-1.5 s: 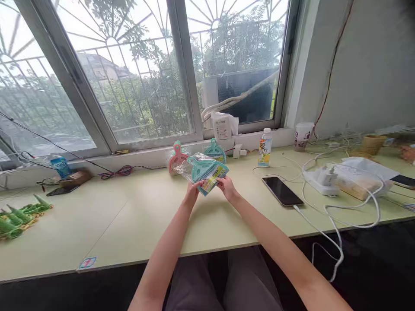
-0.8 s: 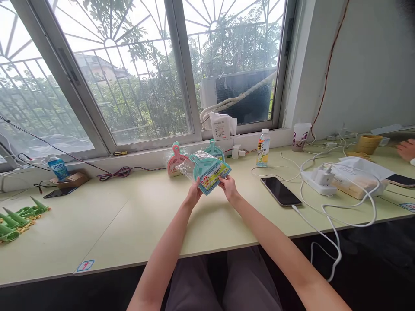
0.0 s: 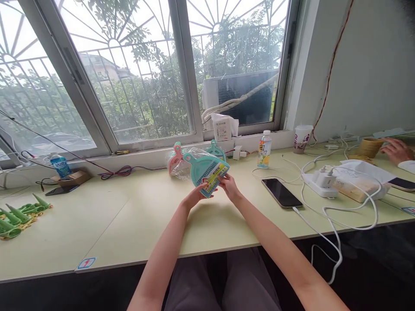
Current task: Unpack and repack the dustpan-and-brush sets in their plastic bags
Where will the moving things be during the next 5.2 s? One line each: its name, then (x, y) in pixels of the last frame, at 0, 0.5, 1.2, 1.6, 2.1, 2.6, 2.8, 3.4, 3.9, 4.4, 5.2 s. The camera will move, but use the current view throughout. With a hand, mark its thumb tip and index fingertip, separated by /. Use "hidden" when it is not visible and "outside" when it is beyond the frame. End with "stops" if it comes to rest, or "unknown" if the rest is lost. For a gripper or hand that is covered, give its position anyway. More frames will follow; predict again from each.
left hand: (207, 183)/(213, 180) (196, 179)/(196, 173) (205, 184)/(206, 178) (203, 184)/(203, 177) (204, 185)/(205, 177) (206, 186)/(207, 179) (206, 185)/(207, 179) (204, 186)/(206, 180) (200, 183)/(201, 180) stops
right hand: (217, 176)/(217, 174) (213, 179)/(215, 177) (216, 177)/(218, 176) (218, 177)/(215, 175) (220, 176)/(218, 173) (216, 182)/(219, 176) (220, 179)/(222, 175) (227, 175)/(225, 178) (220, 175)/(225, 175) (223, 171)/(224, 171) (219, 177)/(218, 180)

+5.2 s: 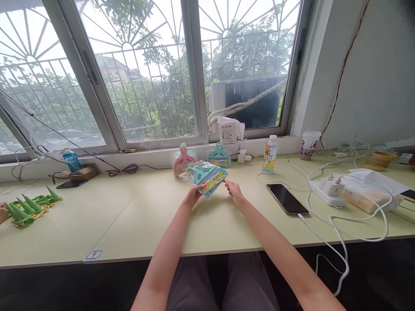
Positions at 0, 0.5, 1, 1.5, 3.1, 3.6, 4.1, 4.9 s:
bagged teal dustpan-and-brush set: (208, 177) (209, 177) (213, 176) (214, 176) (203, 185) (217, 175) (203, 181) (214, 180)
left hand: (205, 185)/(207, 181) (206, 186)/(208, 181) (212, 189)/(216, 184) (198, 176)/(204, 174) unknown
right hand: (224, 179)/(223, 182) (223, 177)/(223, 177) (220, 181)/(225, 175) (220, 181)/(223, 179) (214, 186)/(213, 180) (222, 181)/(225, 177) (228, 185)/(223, 177) (227, 180)/(228, 179)

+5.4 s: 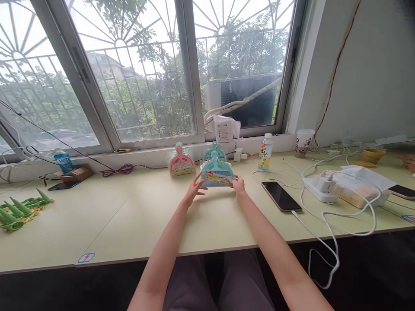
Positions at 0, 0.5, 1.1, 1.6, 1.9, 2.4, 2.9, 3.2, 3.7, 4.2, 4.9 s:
bagged teal dustpan-and-brush set: (217, 172) (209, 172) (183, 174) (177, 164) stops
teal dustpan: (216, 151) (216, 151) (216, 151) (216, 151) (216, 151) (216, 158) (215, 166) (212, 172) (195, 183) (196, 178) (202, 178)
small teal brush with blue bristles: (216, 150) (216, 150) (216, 150) (216, 150) (216, 150) (217, 157) (216, 165) (212, 170) (194, 181) (193, 176) (200, 177)
colorful paper label: (215, 163) (215, 163) (215, 163) (215, 163) (215, 163) (217, 164) (214, 173) (212, 180) (196, 191) (200, 184) (209, 182)
clear plastic bag: (216, 151) (216, 151) (216, 151) (216, 151) (216, 151) (216, 158) (215, 166) (212, 172) (195, 185) (196, 180) (200, 177)
left hand: (206, 181)/(203, 175) (198, 180)/(196, 174) (175, 185)/(168, 180) (186, 181)/(188, 181) (186, 178)/(187, 177) (186, 178)/(188, 178) (184, 179)/(186, 179) (187, 178)/(189, 179) (187, 177)/(191, 181) (187, 181)/(188, 177) (191, 181)/(196, 181)
right hand: (228, 179)/(231, 176) (220, 180)/(226, 177) (203, 183)/(202, 179) (191, 174)/(193, 170) (199, 163)/(205, 158) (222, 163)/(229, 161) (226, 171)/(226, 170) (225, 178)/(224, 175) (203, 183)/(202, 185) (207, 180)/(207, 183) (214, 175)/(214, 178)

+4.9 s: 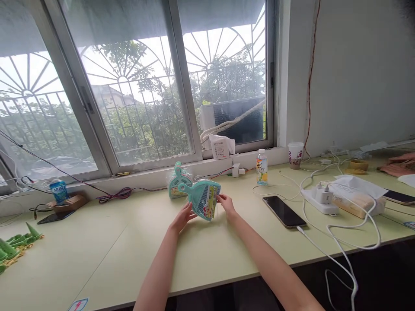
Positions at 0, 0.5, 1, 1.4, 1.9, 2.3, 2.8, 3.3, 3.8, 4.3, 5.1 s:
teal dustpan: (204, 199) (205, 197) (201, 195) (201, 195) (203, 197) (204, 198) (206, 196) (217, 195) (201, 201) (207, 212) (201, 209)
small teal brush with blue bristles: (201, 197) (202, 196) (199, 193) (199, 193) (200, 195) (202, 197) (204, 195) (215, 193) (200, 203) (208, 212) (224, 196)
colorful paper label: (211, 201) (213, 200) (209, 198) (211, 199) (209, 199) (210, 199) (213, 196) (225, 196) (215, 195) (255, 197) (255, 197)
clear plastic bag: (202, 198) (202, 196) (199, 194) (198, 194) (200, 196) (199, 198) (193, 195) (154, 210) stops
left hand: (192, 203)/(197, 202) (194, 202)/(196, 198) (192, 201)/(193, 197) (191, 201)/(192, 197) (192, 201)/(195, 200) (183, 199)/(186, 199) (185, 203)/(184, 202) (162, 204)/(151, 199) (193, 200)/(192, 200) (197, 201)/(199, 204) (190, 201)/(193, 202)
right hand: (215, 194)/(215, 197) (213, 199)/(215, 196) (212, 194)/(217, 187) (215, 194)/(223, 188) (210, 200)/(212, 197) (211, 199)/(212, 193) (215, 197)/(216, 193) (224, 197)/(227, 195) (217, 195)/(216, 199) (223, 194)/(220, 197) (224, 187)/(219, 190)

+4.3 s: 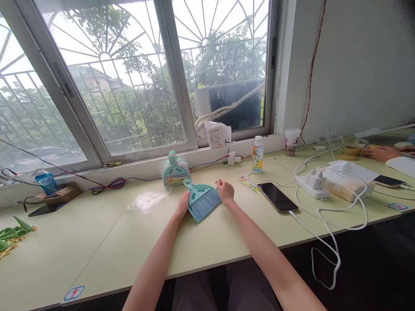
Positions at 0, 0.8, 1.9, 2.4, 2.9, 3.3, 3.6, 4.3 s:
teal dustpan: (202, 200) (196, 198) (193, 201) (215, 201) (213, 202) (214, 198) stops
small teal brush with blue bristles: (203, 200) (218, 184) (226, 199) (215, 202) (213, 203) (214, 199) stops
left hand: (191, 190)/(194, 193) (184, 190)/(187, 191) (180, 197)/(180, 200) (201, 199)/(200, 205) (192, 202)/(198, 199) (197, 202)/(202, 201) stops
right hand: (218, 183)/(215, 186) (219, 175)/(214, 178) (217, 191)/(220, 189) (205, 198)/(207, 196) (202, 201)/(204, 200) (206, 200)/(206, 198) stops

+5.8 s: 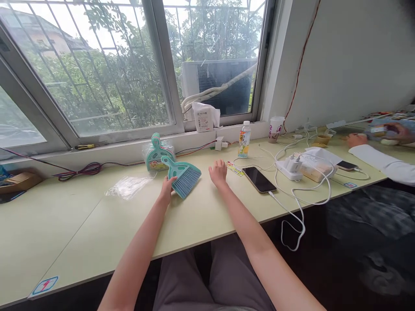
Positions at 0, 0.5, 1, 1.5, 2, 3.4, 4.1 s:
teal dustpan: (184, 177) (177, 176) (178, 177) (181, 178) (187, 178) (184, 171) (189, 170)
small teal brush with blue bristles: (184, 178) (178, 177) (178, 178) (181, 179) (185, 176) (182, 169) (186, 169)
colorful paper label: (234, 168) (201, 174) (201, 179) (202, 169) (191, 178) (188, 175) (193, 173)
clear plastic bag: (129, 187) (129, 187) (129, 187) (129, 187) (129, 187) (129, 187) (145, 185)
left hand: (177, 177)/(174, 176) (172, 177)/(170, 175) (171, 177)/(168, 174) (175, 178)/(173, 175) (182, 177)/(181, 175) (180, 175)/(177, 171) (160, 185)/(166, 181)
right hand: (211, 167)/(214, 160) (203, 175)/(200, 175) (202, 176)/(209, 170) (202, 165)/(200, 167) (181, 182)/(186, 170) (188, 174)/(188, 173) (194, 174)/(195, 173)

